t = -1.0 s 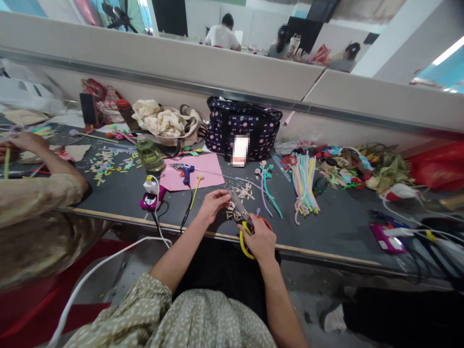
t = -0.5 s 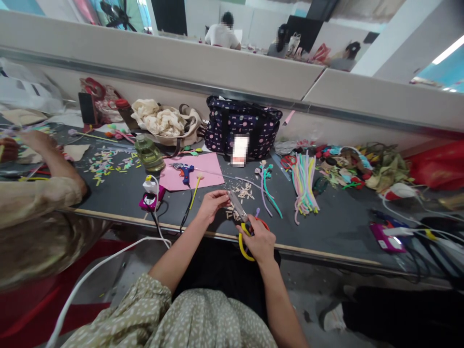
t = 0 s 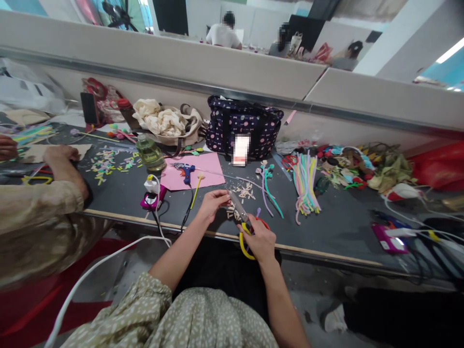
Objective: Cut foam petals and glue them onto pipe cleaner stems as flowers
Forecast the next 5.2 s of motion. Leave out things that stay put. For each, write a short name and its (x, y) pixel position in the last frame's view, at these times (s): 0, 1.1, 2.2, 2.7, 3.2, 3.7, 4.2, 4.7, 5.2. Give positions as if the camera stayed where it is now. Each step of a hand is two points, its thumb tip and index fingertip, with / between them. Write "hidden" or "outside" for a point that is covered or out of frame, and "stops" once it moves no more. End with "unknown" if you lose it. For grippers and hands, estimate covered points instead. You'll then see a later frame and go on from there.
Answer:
scissors with yellow and red handles: (247, 223) (248, 222) (247, 223) (247, 223) (258, 218) (265, 217) (263, 218) (259, 220) (254, 222)
small cream foam petal: (229, 194) (230, 195) (230, 195) (230, 195) (229, 193) (241, 193) hidden hidden hidden
left hand: (231, 197)/(230, 195) (230, 197)/(229, 194) (232, 197)/(230, 195) (231, 197)/(230, 194) (231, 195)/(229, 193) (240, 195)/(241, 194) (247, 203)/(242, 204) (242, 194)/(239, 195) (238, 192)/(237, 191)
right hand: (241, 225)/(248, 214) (242, 225)/(249, 215) (242, 226)/(249, 214) (242, 226)/(247, 215) (253, 221)/(260, 215) (259, 217)/(266, 214) (257, 218)/(264, 215) (254, 224)/(261, 215) (249, 226)/(254, 216)

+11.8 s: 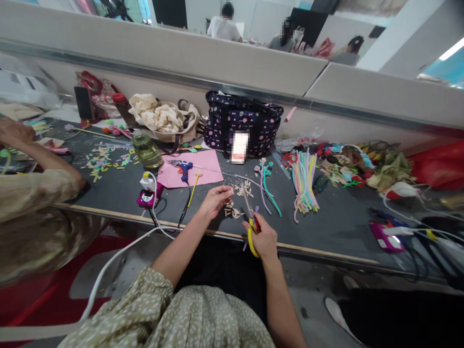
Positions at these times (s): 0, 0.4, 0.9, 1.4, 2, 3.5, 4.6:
scissors with yellow and red handles: (252, 220) (258, 217) (272, 213) stops
purple pipe cleaner stem: (249, 233) (249, 233) (249, 233) (249, 233) (249, 233) (254, 226) (279, 199)
cream flower on yellow pipe cleaner stem: (194, 189) (194, 189) (194, 189) (194, 189) (196, 184) (242, 180) (268, 155)
left hand: (233, 193)/(232, 190) (233, 193)/(233, 188) (228, 193)/(226, 191) (237, 189)/(239, 189) (199, 183)/(199, 184) (243, 176)/(242, 177) (265, 156)/(264, 157)
right hand: (246, 223)/(253, 213) (252, 220)/(259, 213) (269, 215)/(277, 207) (270, 213)/(275, 208) (270, 219)/(270, 211) (256, 216)/(255, 219) (286, 192)/(283, 195)

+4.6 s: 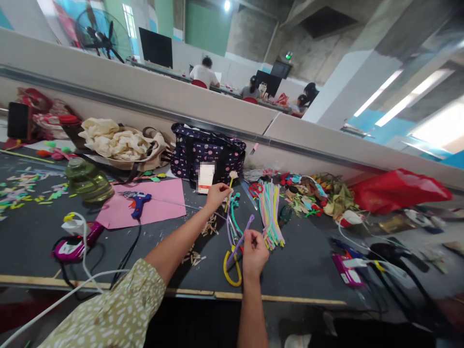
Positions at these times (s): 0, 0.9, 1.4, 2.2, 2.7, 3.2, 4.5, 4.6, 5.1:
purple pipe cleaner stem: (240, 243) (241, 221) (237, 221) (230, 220) (223, 207) (214, 199) (173, 292) (167, 287) (150, 293)
cream flower on yellow pipe cleaner stem: (230, 191) (224, 201) (209, 196) (228, 191) (225, 177) (220, 178) (212, 185) stops
left hand: (230, 190)/(230, 190) (228, 200)/(226, 200) (212, 202)/(212, 202) (183, 299)/(188, 293) (182, 227)/(183, 220) (170, 201)/(171, 197) (188, 257)/(189, 256) (190, 262)/(191, 262) (158, 255)/(157, 259)
right hand: (247, 233)/(246, 234) (242, 209)/(241, 208) unknown

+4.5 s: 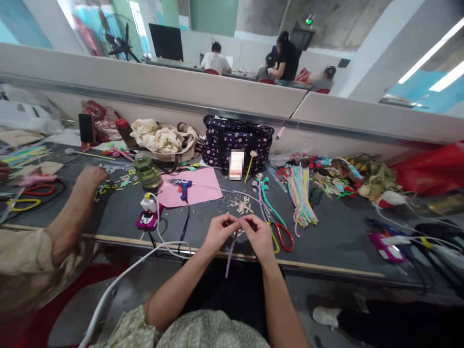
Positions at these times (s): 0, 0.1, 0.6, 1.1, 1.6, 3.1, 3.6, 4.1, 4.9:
blue hot glue gun: (183, 187) (183, 187) (183, 187) (183, 187) (184, 185) (231, 161) (314, 226) (286, 215) (258, 196)
purple pipe cleaner stem: (232, 248) (227, 245) (213, 249) (199, 242) (185, 241) (183, 238) (153, 219) (189, 192) (231, 208)
left hand: (241, 223)/(240, 224) (243, 227)/(242, 228) (216, 222)/(214, 226) (198, 219)/(198, 222) (181, 222)/(181, 225) (179, 218)/(179, 218) (160, 208)/(158, 207) (195, 183)/(193, 184) (242, 191)/(240, 193)
right hand: (243, 221)/(241, 221) (242, 223)/(241, 226) (226, 219)/(223, 218) (209, 209)/(207, 211) (179, 189)/(189, 187) (220, 170)/(227, 163) (296, 225)/(295, 219) (276, 218)/(278, 218) (252, 200)/(253, 200)

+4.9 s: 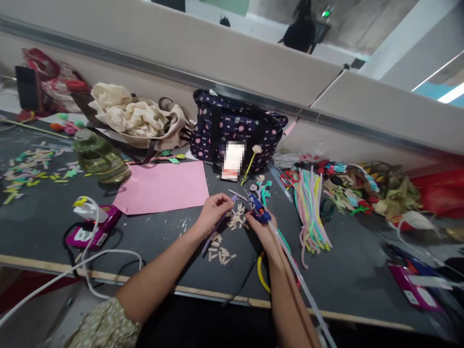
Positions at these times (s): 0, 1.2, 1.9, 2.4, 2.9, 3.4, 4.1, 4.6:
purple pipe cleaner stem: (218, 226) (227, 224) (227, 224) (226, 224) (227, 224) (227, 224) (226, 224) (219, 223)
right hand: (248, 214)/(250, 213) (247, 223)/(248, 227) (246, 222)/(250, 232) (246, 224)/(251, 234) (249, 224)/(248, 228) (250, 223)/(250, 230) (249, 224)/(251, 236) (269, 213)/(254, 215)

